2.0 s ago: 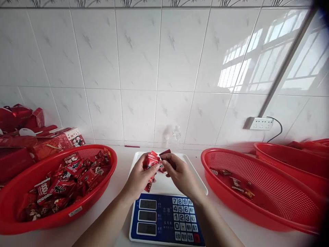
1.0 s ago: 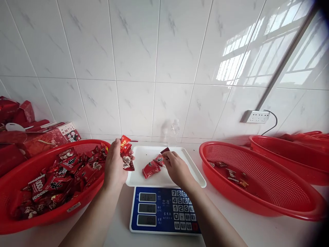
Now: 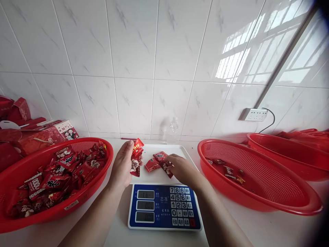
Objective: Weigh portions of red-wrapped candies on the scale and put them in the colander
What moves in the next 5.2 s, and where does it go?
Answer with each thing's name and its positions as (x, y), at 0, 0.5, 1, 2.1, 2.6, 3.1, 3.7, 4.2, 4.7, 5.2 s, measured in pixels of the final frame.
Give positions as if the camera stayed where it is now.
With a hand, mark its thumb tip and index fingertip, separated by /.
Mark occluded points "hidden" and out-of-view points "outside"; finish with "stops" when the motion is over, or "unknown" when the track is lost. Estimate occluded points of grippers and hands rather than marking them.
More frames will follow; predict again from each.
dark red candy packet: (168, 169) (171, 170) (175, 173) stops
small red candy with yellow lettering: (138, 146) (153, 164) (177, 156) (171, 164) (171, 164) (169, 165) hidden hidden (170, 166) (173, 165)
red candy packet with white print: (135, 167) (145, 179) (145, 176) (146, 175) (146, 174) (146, 173) (150, 171) (158, 176) (160, 170) (158, 171)
left hand: (133, 141)/(137, 144) (154, 153)/(155, 154) (153, 154)/(150, 146) (152, 158)/(154, 154) (153, 156)/(154, 154) (151, 156)/(152, 152) (149, 154)/(151, 150) (157, 167)/(159, 167) (160, 173)/(163, 175) (158, 169)/(160, 167)
right hand: (170, 166)/(163, 165) (156, 157)/(156, 161) (178, 152)/(178, 156) (183, 168)/(181, 161) (179, 162)/(175, 156) (166, 163)/(161, 162) (153, 171)/(150, 171) (161, 167)/(156, 170) (174, 162)/(168, 158) (173, 165)/(166, 164)

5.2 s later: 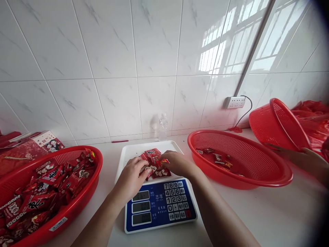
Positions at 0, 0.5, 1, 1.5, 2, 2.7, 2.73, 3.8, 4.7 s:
left hand: (150, 168)/(151, 166) (150, 168)/(151, 164) (149, 172)/(151, 164) (145, 170)/(150, 167) (148, 170)/(152, 167) (148, 171)/(152, 168) (148, 171)/(152, 168) (150, 172)/(152, 175) (151, 170)/(153, 170)
right hand: (164, 162)/(159, 162) (162, 159)/(155, 157) (161, 164)/(159, 163) (163, 159)/(157, 159) (163, 159)/(159, 161) (162, 169)/(162, 166) (161, 169)/(162, 166) (167, 158)/(161, 154) (161, 156)/(154, 153)

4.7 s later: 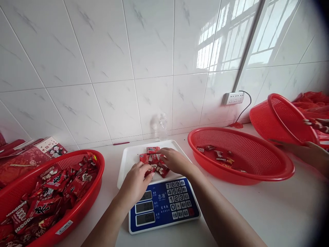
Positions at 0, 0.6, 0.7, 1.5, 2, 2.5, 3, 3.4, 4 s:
left hand: (152, 171)/(154, 171) (133, 154)/(131, 150) (133, 154)/(131, 147) (123, 151)/(127, 144) (128, 154)/(133, 146) (128, 154)/(133, 144) (127, 154)/(134, 145) (123, 151)/(134, 146) (129, 152)/(128, 146)
right hand: (162, 156)/(155, 153) (169, 139)/(171, 148) (167, 142)/(164, 144) (158, 151)/(153, 143) (160, 150)/(155, 143) (159, 152)/(154, 147) (158, 153)/(152, 147) (157, 153)/(153, 152) (190, 171)/(183, 166)

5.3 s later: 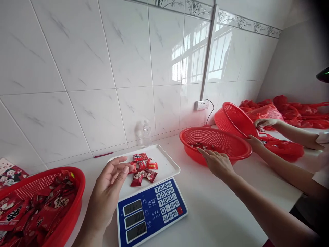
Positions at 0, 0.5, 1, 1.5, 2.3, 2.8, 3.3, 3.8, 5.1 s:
red oval plastic colander: (216, 144) (224, 144) (227, 143) (219, 132) stops
dark red candy packet: (150, 176) (150, 176) (150, 176) (150, 176) (150, 177) (148, 177) (147, 177) (147, 177) (166, 139)
red candy packet with white print: (138, 178) (138, 178) (138, 178) (138, 178) (139, 179) (141, 174) (137, 172) (134, 172) hidden
left hand: (126, 166)/(125, 158) (125, 166)/(124, 158) (123, 166)/(123, 158) (122, 165)/(123, 157) (142, 180)/(146, 174) (142, 182)/(146, 181) (132, 176)/(137, 177) (130, 173)/(134, 172) (139, 167)/(136, 161)
right hand: (209, 156)/(198, 148) (214, 151)/(205, 142) (214, 148)/(213, 140) (218, 145)/(221, 139) (150, 176)/(147, 173) (147, 175)/(145, 172) (155, 161)/(149, 165) (167, 151)/(164, 148) (164, 146)/(164, 145)

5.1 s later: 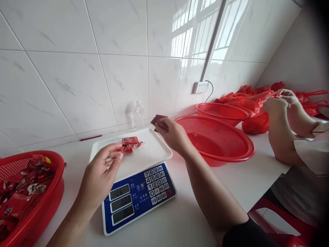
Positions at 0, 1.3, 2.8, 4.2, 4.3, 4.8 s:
left hand: (124, 153)/(122, 146) (125, 159)/(127, 151) (107, 156)/(110, 143) (94, 153)/(97, 140) (92, 153)/(95, 140) (104, 154)/(105, 141)
right hand: (156, 129)/(157, 128) (140, 153)/(137, 150) (169, 132)/(165, 133) (159, 135)/(156, 128) (141, 144)/(136, 134) (120, 147)/(112, 143)

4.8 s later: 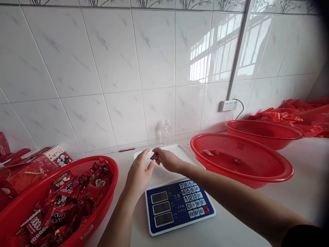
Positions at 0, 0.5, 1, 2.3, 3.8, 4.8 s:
handful of red-wrapped candies: hidden hidden hidden (89, 199) (74, 189) (161, 148)
left hand: (152, 159)/(150, 149) (164, 160)/(162, 162) (169, 167)/(168, 159) (91, 213)/(93, 202) (82, 196)/(80, 189) (166, 149)/(163, 146)
right hand: (158, 156)/(151, 153) (162, 157)/(165, 163) (211, 147)/(207, 144) (190, 156)/(180, 147) (186, 162)/(176, 151) (194, 157)/(182, 146)

